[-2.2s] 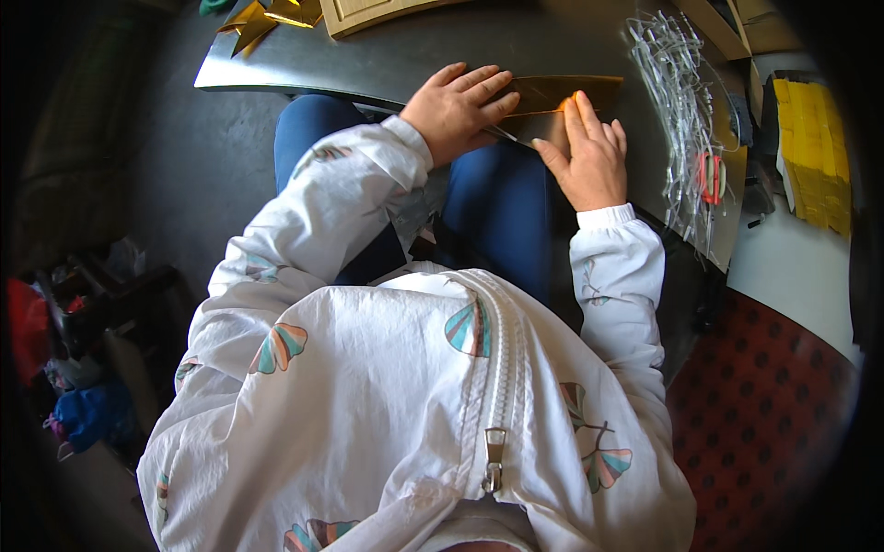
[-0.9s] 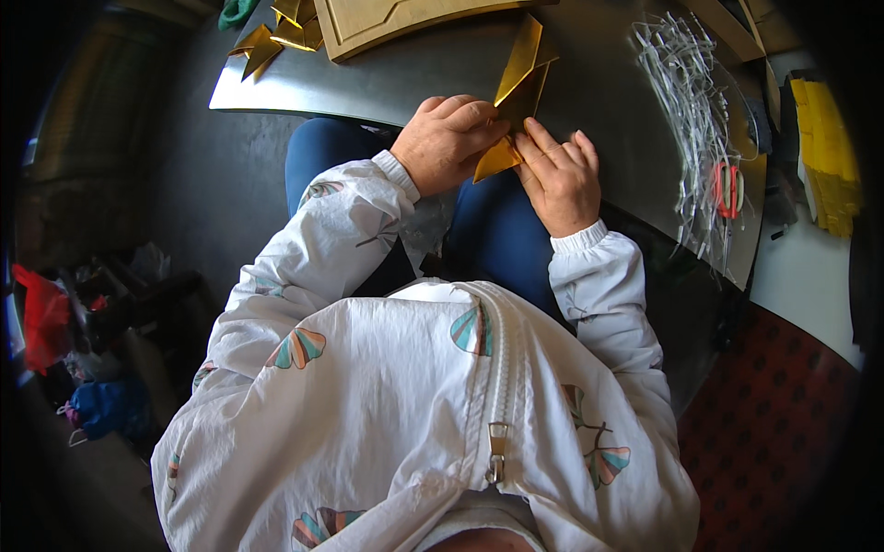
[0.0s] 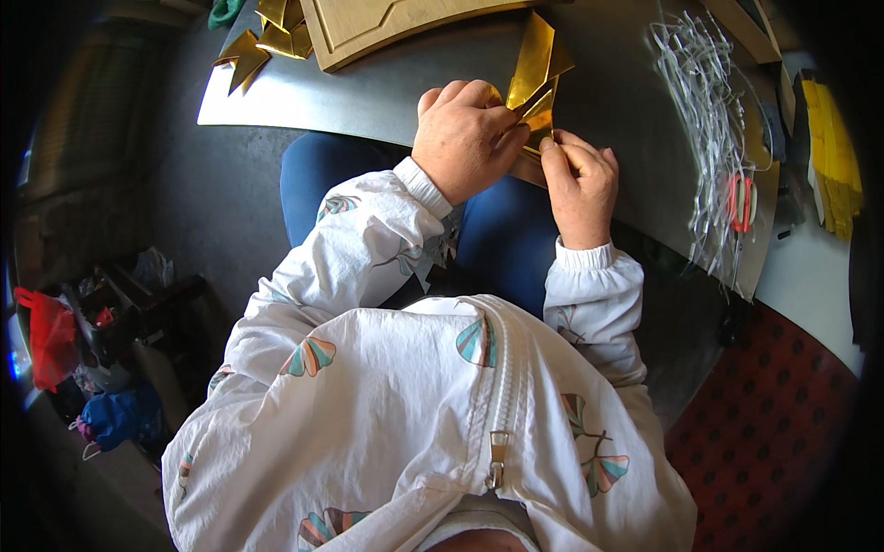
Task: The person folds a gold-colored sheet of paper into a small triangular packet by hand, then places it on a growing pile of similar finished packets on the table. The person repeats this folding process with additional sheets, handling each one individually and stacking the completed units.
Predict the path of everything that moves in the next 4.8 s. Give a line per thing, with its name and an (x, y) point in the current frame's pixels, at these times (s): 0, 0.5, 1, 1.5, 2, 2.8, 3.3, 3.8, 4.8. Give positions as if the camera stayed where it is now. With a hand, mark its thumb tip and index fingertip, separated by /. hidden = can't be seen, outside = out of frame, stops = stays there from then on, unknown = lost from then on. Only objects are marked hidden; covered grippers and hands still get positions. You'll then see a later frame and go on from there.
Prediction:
gold foil paper sheet: (536, 83) (533, 92) (533, 91) (533, 100) (525, 119) stops
left hand: (519, 131)/(509, 126) (504, 127)/(491, 123) (505, 131)/(493, 126) (536, 217)/(547, 145) (518, 220)/(539, 158) (534, 214)/(539, 159) (538, 218)/(537, 159) (540, 215)/(537, 161) (539, 211)/(539, 162)
right hand: (549, 141)/(547, 154) (547, 127)/(552, 143) (545, 126)/(555, 148) (550, 128)/(556, 143) (574, 138)/(555, 117) (567, 131)/(550, 115) (563, 130)/(551, 116) (564, 130)/(550, 114) (575, 136)/(549, 116)

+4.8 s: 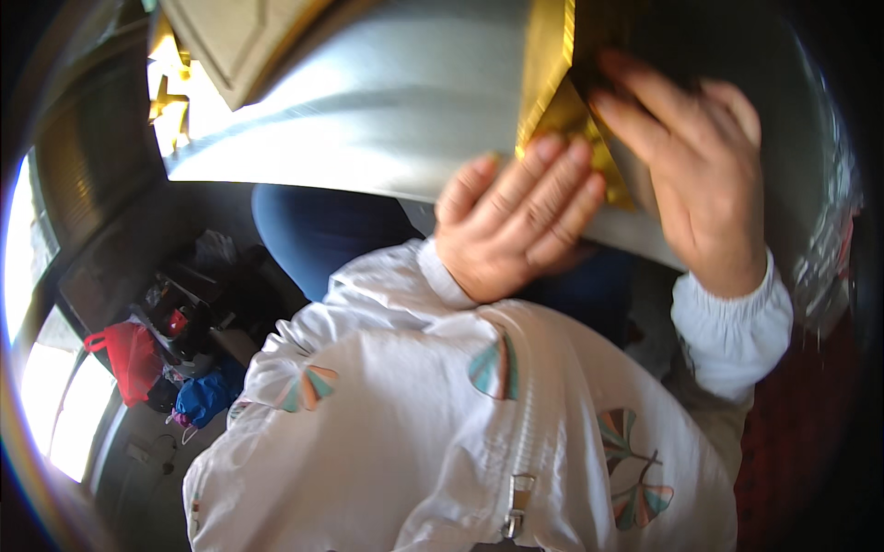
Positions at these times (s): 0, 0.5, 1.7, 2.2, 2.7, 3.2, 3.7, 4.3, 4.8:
gold foil paper sheet: (569, 97) (570, 70) (559, 111) (555, 111) (548, 112) (551, 113) (569, 85) (561, 102) (558, 109)
right hand: (657, 134)/(609, 90) (621, 148)/(583, 102) (594, 126)/(599, 80) (588, 119)/(599, 72) (588, 114)/(601, 70) (609, 119)/(606, 74) (622, 149)/(585, 99) (610, 128)/(591, 106) (606, 126)/(583, 100)

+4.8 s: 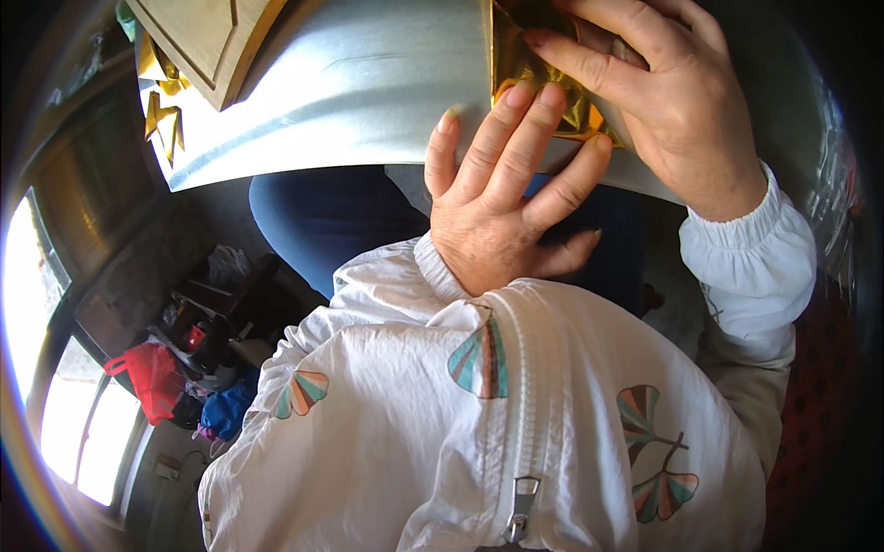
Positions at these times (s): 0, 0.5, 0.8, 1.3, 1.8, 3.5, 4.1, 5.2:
gold foil paper sheet: (536, 61) (529, 56) (541, 20) (538, 19) (539, 21) (516, 62) (568, 35) (555, 36)
left hand: (580, 232)/(599, 145) (589, 241)/(601, 147) (585, 246)/(615, 149) (580, 241)/(614, 150) (545, 228)/(517, 126) (460, 148)/(467, 104) (548, 86)/(557, 2) (548, 129)/(544, 88)
right hand: (584, 66)/(557, 45) (596, 73)/(565, 46) (598, 77)/(560, 42) (591, 82)/(538, 39) (598, 70)/(526, 36) (636, 255)/(738, 144) (566, 32)/(587, 62) (606, 124)/(607, 97)

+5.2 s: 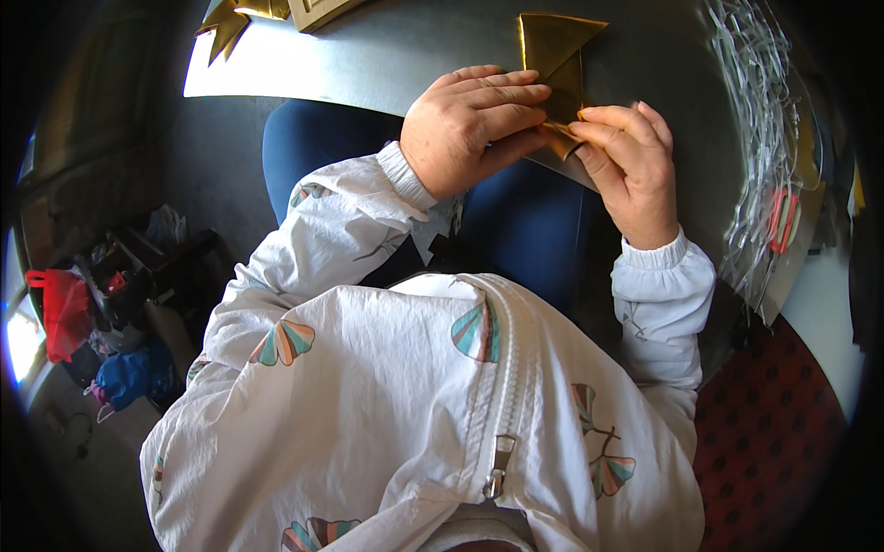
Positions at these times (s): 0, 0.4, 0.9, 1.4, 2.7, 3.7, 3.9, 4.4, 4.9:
gold foil paper sheet: (558, 80) (557, 65) (555, 62) (565, 60) (559, 82) (570, 69) (567, 66) (569, 69) (570, 60)
left hand: (531, 142)/(539, 111) (532, 115)/(534, 54) (490, 104)/(516, 74) (526, 148)/(561, 99) (562, 189)/(560, 107) (546, 176)/(563, 108) (547, 173)/(569, 100) (520, 56)/(548, 20) (536, 40)/(554, 12)
right hand: (574, 143)/(579, 126) (574, 98)/(593, 114) (571, 93)/(588, 111) (573, 90)/(588, 109) (558, 172)/(559, 136) (582, 93)/(589, 91) (585, 88)/(590, 88) stops

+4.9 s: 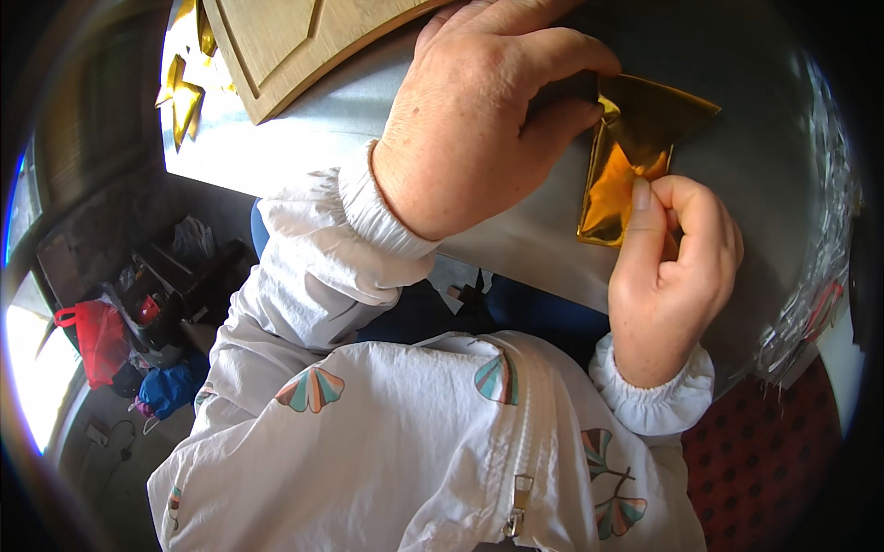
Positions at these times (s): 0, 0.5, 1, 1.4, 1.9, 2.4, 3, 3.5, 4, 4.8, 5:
gold foil paper sheet: (633, 152) (634, 149) (634, 150) (634, 151) (636, 153) (640, 160) (618, 168) (622, 172) (623, 175) (639, 154) (639, 146)
left hand: (587, 114)/(619, 75) (591, 112)/(621, 72) (591, 109)/(619, 76) (597, 110)/(620, 73) (578, 140)/(628, 99) (582, 319)/(628, 188) (514, 280)/(596, 206) (521, 272)/(600, 206) (530, 271)/(613, 222) (525, 202)/(640, 143) (510, 196)/(645, 151)
right hand: (650, 185)/(656, 194) (650, 178)/(656, 186) (648, 179)/(655, 188) (653, 182)/(657, 187) (647, 182)/(653, 180) (692, 228)/(712, 183) (606, 286)/(634, 239) (612, 273)/(645, 229) (630, 283)/(660, 242) (596, 247)/(612, 194) (599, 242)/(606, 189)

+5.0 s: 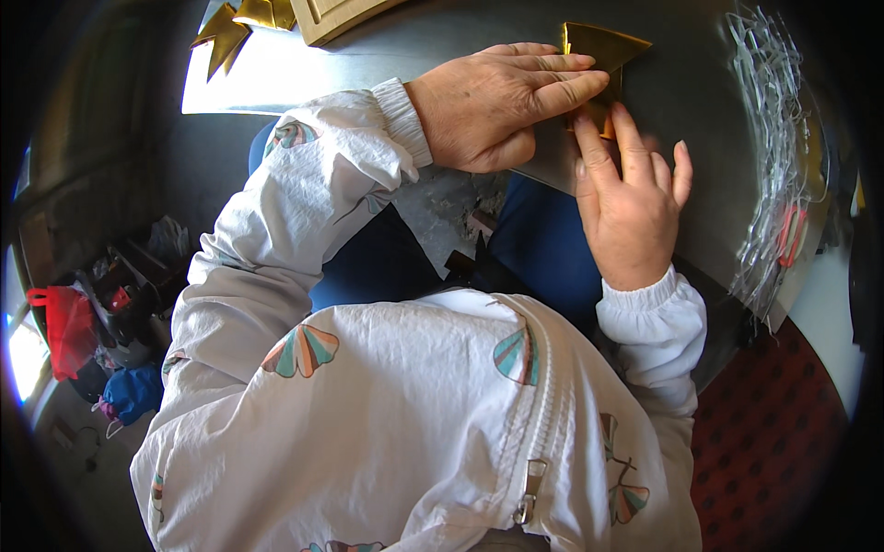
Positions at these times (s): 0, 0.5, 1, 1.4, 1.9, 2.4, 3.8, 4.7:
gold foil paper sheet: (601, 77) (599, 81) (602, 76) (594, 57) (640, 99) (603, 129) (561, 130) (581, 148)
left hand: (506, 121)/(605, 76) (522, 108)/(603, 66) (566, 142)/(573, 55) (577, 42)/outside (622, 63)/(609, 43) (578, 89)/(563, 75) (539, 77)/(559, 73) (562, 89)/(603, 92)
right hand: (580, 166)/(581, 114) (550, 166)/(573, 109) (544, 159)/(571, 105) (550, 150)/(566, 98) (627, 144)/(661, 130) (586, 166)/(626, 145) (570, 161)/(575, 183) (589, 186)/(594, 195)

